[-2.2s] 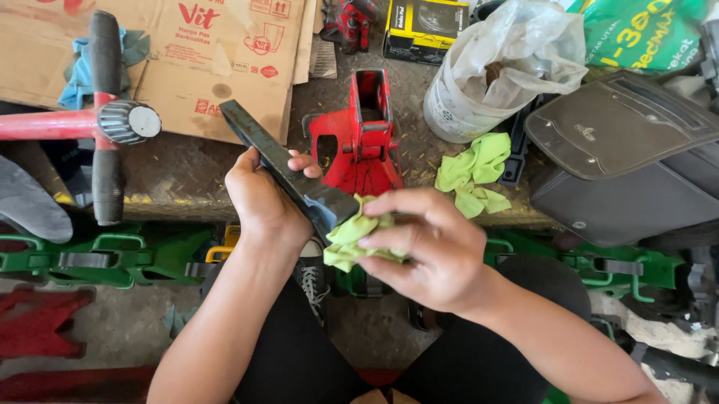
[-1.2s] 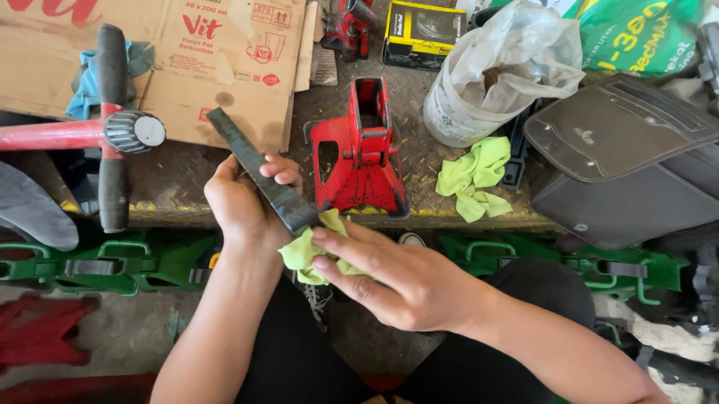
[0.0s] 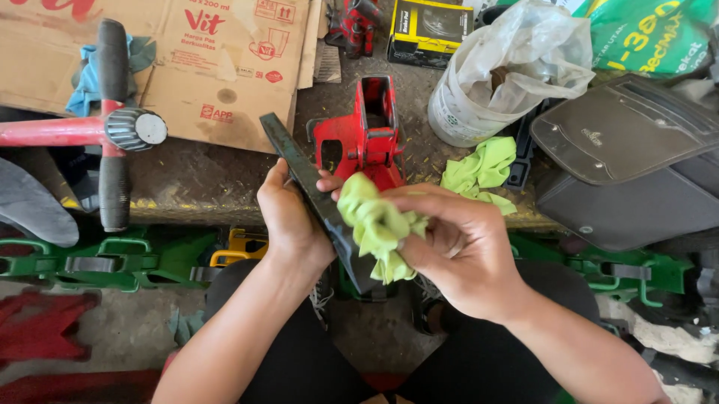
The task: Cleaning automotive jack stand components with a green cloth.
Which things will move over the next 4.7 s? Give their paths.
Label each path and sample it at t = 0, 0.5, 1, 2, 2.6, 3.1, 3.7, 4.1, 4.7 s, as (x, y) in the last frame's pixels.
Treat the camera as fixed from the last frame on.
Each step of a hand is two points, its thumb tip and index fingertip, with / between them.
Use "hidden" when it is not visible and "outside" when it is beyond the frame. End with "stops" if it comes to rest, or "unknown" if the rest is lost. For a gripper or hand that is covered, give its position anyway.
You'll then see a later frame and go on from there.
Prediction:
dark toothed jack stand ratchet bar: (317, 200) (327, 198) (329, 192) (351, 181) (375, 188) (393, 198) (368, 190) (372, 187) (379, 194)
light green cloth: (377, 227) (367, 254) (363, 257) (371, 218) (408, 180) (484, 166) (404, 148) (415, 161) (433, 156)
left hand: (285, 157)/(314, 172) (294, 151)/(326, 169) (299, 147)/(328, 171) (317, 177)/(359, 156) (370, 201)/(366, 164) (400, 209)/(401, 198) (379, 193)/(378, 170) (388, 193)/(387, 181) (396, 201)/(387, 198)
right hand: (401, 245)/(387, 204) (402, 261)/(366, 250) (392, 279)/(366, 257) (386, 233)/(375, 222) (416, 203)/(416, 194) (466, 176)/(543, 126) (415, 208)/(408, 172) (418, 183)/(433, 150) (441, 166)/(453, 145)

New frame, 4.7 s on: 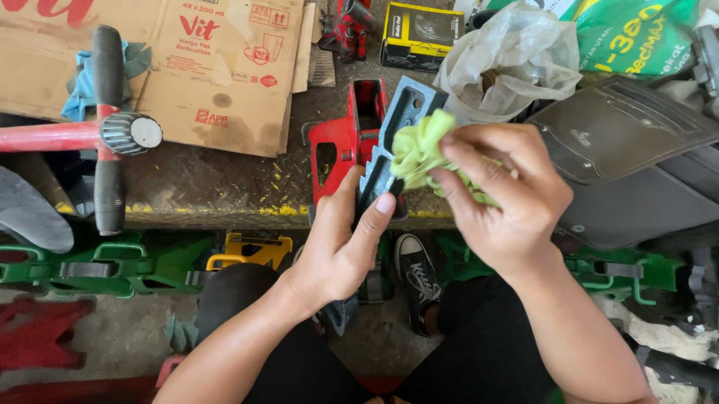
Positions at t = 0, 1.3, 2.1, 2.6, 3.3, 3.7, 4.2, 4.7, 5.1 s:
dark toothed jack stand ratchet bar: (375, 191) (350, 190) (321, 179) (286, 172) (283, 178) (287, 182) (290, 180) (285, 189) (280, 181)
light green cloth: (427, 153) (354, 273) (346, 268) (361, 266) (369, 251) (377, 268) (378, 289) (355, 260) (356, 240)
left hand: (392, 197)/(383, 195) (325, 158)/(357, 181) (283, 147)/(339, 183) (245, 139)/(297, 161) (234, 137)/(284, 160) (241, 139)/(291, 158) (247, 137)/(294, 158) (264, 155)/(280, 163) (237, 153)/(265, 158)
right hand: (434, 162)/(445, 141) (367, 305)/(349, 292) (371, 284)/(355, 267) (392, 280)/(372, 263) (393, 264)/(376, 247) (390, 282)/(363, 252) (406, 318)/(374, 320) (370, 296)/(366, 286) (361, 272)/(359, 257)

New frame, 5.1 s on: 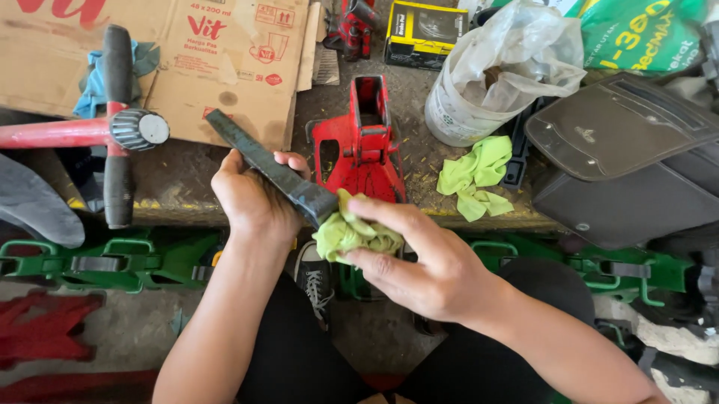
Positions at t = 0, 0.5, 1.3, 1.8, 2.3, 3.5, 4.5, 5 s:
dark toothed jack stand ratchet bar: (281, 176) (257, 175) (242, 144) (261, 152) (256, 160) (353, 220) (321, 201) (315, 197)
light green cloth: (353, 231) (377, 240) (353, 237) (355, 245) (365, 237) (421, 196) (338, 262) (346, 248)
left hand: (239, 148)/(267, 153) (175, 128)/(255, 144) (244, 153)/(272, 154) (279, 168)/(300, 157) (281, 188)/(312, 148) (341, 213)/(374, 212) (304, 211)/(384, 193) (297, 224)/(385, 189)
right hand: (357, 263)/(355, 248) (390, 246)/(373, 224) (356, 250)/(341, 236) (370, 244)/(343, 239) (386, 229)/(358, 226) (460, 224)/(425, 167) (380, 308)/(354, 288) (365, 271)/(363, 262)

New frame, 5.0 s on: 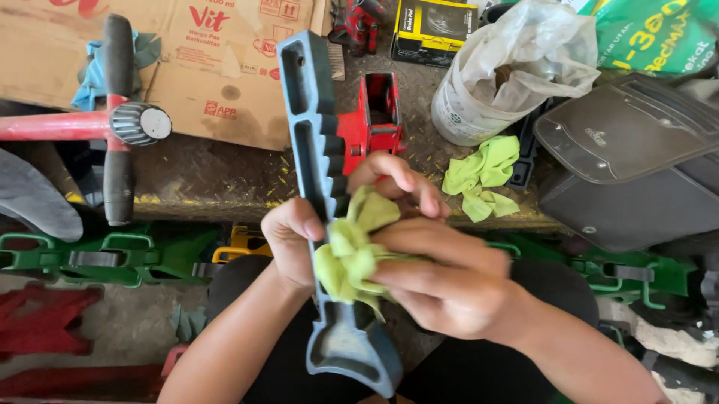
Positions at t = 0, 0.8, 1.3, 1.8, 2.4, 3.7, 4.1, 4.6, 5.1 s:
dark toothed jack stand ratchet bar: (326, 202) (307, 199) (318, 207) (335, 232) (350, 228) (358, 223) (386, 233) (370, 240) (362, 228)
light green cloth: (355, 254) (376, 231) (380, 238) (390, 267) (420, 286) (502, 231) (465, 239) (403, 222) (386, 217)
left hand: (308, 231)/(398, 194) (326, 252)/(383, 183) (354, 275)/(396, 193) (375, 295)/(421, 218) (379, 301)/(439, 236) (311, 151)/(366, 204) (354, 163)/(435, 211) (331, 174)/(410, 208) (311, 166)/(374, 177)
right hand: (374, 277)/(373, 269) (401, 244)/(393, 220) (391, 256)/(385, 226) (375, 277)/(383, 239) (394, 283)/(390, 256) (461, 226)/(503, 186) (447, 299)/(453, 194) (399, 219)/(403, 199) (384, 230)/(374, 202)

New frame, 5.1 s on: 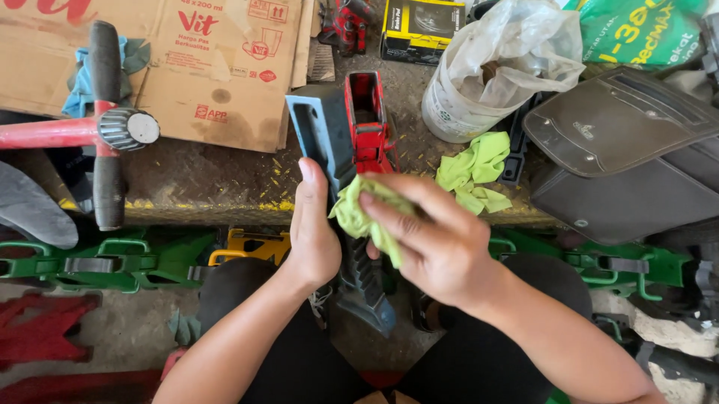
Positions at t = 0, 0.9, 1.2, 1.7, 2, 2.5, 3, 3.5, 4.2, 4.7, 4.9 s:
dark toothed jack stand ratchet bar: (349, 224) (357, 225) (355, 228) (380, 249) (384, 276) (405, 259) (393, 278) (387, 267) (374, 236) (379, 214) (403, 228)
light green cloth: (371, 213) (406, 186) (390, 207) (460, 180) (401, 211) (487, 161) (437, 210) (431, 213) (445, 165) (457, 138) (455, 94)
left hand: (296, 165)/(361, 174) (315, 162)/(387, 208) (323, 164)/(391, 193) (369, 184)/(397, 241) (387, 216)/(418, 239) (405, 216)/(405, 277) (419, 234)/(406, 284) (415, 238)/(413, 269) (391, 194)/(408, 223) (390, 153)/(404, 195) (416, 147)/(430, 215)
right hand: (370, 226)/(357, 198) (405, 192)/(402, 173) (367, 238)/(365, 205) (440, 190)/(454, 161) (391, 237)/(387, 214) (499, 168)/(488, 150) (456, 210)/(436, 224) (456, 196)/(431, 207) (414, 184)/(428, 125) (416, 112)/(439, 110) (471, 93)/(465, 74)

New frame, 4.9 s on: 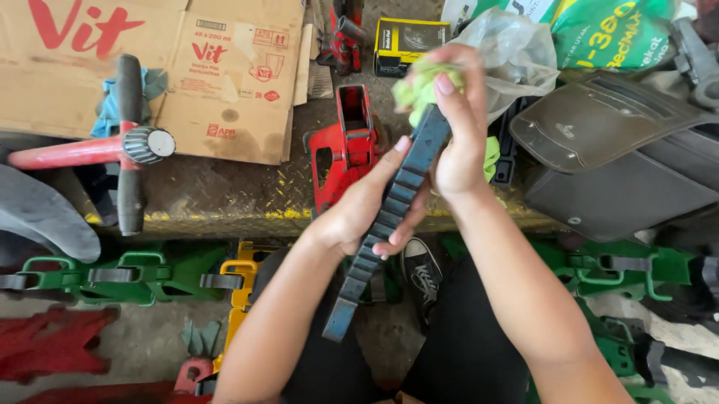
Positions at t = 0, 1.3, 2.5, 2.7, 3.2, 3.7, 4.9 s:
dark toothed jack stand ratchet bar: (391, 213) (354, 253) (344, 217) (342, 226) (313, 237) (349, 224) (336, 228)
light green cloth: (425, 88) (389, 116) (368, 148) (356, 172) (331, 172) (362, 180) (329, 200)
left hand: (399, 139)/(416, 200) (341, 177)/(377, 242) (311, 153)/(361, 198) (316, 164)/(357, 216) (273, 184)/(348, 228) (312, 169)/(378, 210) (254, 184)/(348, 156)
right hand: (436, 85)/(433, 70) (351, 108)/(385, 114) (347, 135)/(348, 129) (361, 138)/(340, 134) (335, 194)/(333, 154) (364, 193)/(357, 173) (347, 207)/(345, 172)

